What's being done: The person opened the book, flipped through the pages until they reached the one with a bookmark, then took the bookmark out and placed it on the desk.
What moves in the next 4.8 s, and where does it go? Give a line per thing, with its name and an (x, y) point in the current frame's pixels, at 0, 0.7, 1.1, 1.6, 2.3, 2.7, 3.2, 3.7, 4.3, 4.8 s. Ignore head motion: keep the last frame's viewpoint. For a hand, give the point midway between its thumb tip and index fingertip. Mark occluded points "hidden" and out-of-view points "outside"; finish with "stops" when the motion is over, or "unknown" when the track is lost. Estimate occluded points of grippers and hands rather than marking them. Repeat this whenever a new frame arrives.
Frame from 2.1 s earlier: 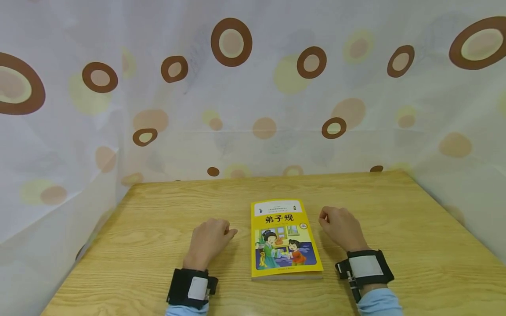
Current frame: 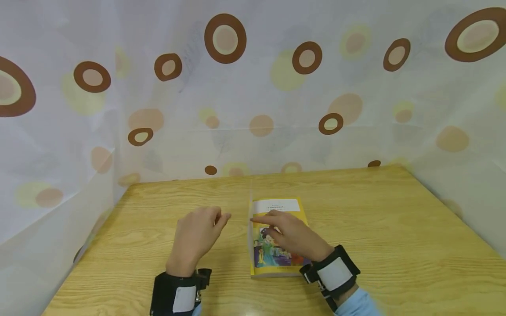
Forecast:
yellow illustrated children's book: (277, 235) (260, 235) (257, 235) (259, 234) (263, 233) stops
left hand: (231, 220) (236, 234) (236, 248) (243, 245) (245, 245) (246, 245) (242, 244) stops
right hand: (264, 221) (254, 248) (255, 248) (259, 247) (294, 229) (310, 225) (312, 223) (313, 223) (315, 216) (304, 210)

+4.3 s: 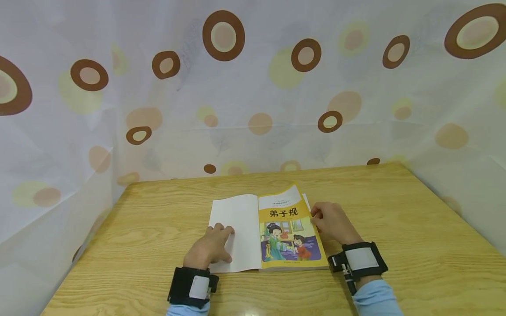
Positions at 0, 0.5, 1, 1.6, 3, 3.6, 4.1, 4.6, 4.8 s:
right hand: (315, 215) (303, 208) (260, 244) (260, 246) (281, 235) (308, 225) (308, 225) unknown

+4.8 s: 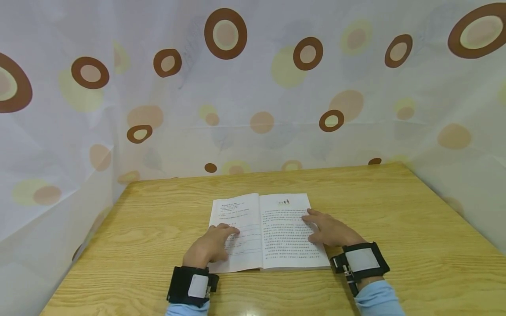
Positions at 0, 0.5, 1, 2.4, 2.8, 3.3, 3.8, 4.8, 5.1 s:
left hand: (238, 243) (237, 243) (238, 243) (239, 240) (238, 241) (229, 209) (242, 242) stops
right hand: (309, 225) (313, 227) (314, 218) (269, 239) (269, 239) unknown

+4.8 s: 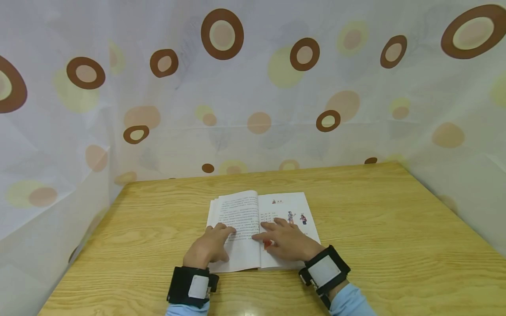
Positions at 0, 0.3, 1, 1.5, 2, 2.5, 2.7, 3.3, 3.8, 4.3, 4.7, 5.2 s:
left hand: (238, 243) (238, 243) (237, 243) (236, 243) (237, 243) (237, 243) (237, 243) (237, 242) (237, 243) (237, 239) (229, 209) (245, 240)
right hand: (266, 238) (280, 232) (308, 225) (313, 227) (312, 222) (313, 219) (313, 220) (306, 211) (265, 239) (263, 250) unknown

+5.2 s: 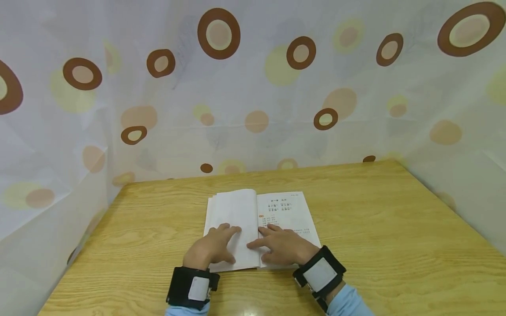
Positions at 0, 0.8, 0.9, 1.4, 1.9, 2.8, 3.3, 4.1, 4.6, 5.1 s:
right hand: (261, 249) (272, 238) (277, 236) (300, 227) (301, 227) (309, 222) (308, 225) (306, 211) (271, 234) (266, 241)

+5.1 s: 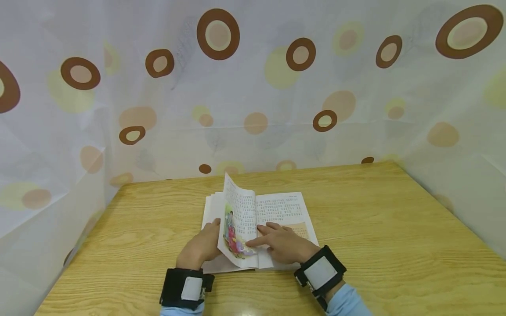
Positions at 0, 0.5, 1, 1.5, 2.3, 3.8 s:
right hand: (264, 243) (264, 243) (269, 235) (305, 232) (306, 224) (312, 219)

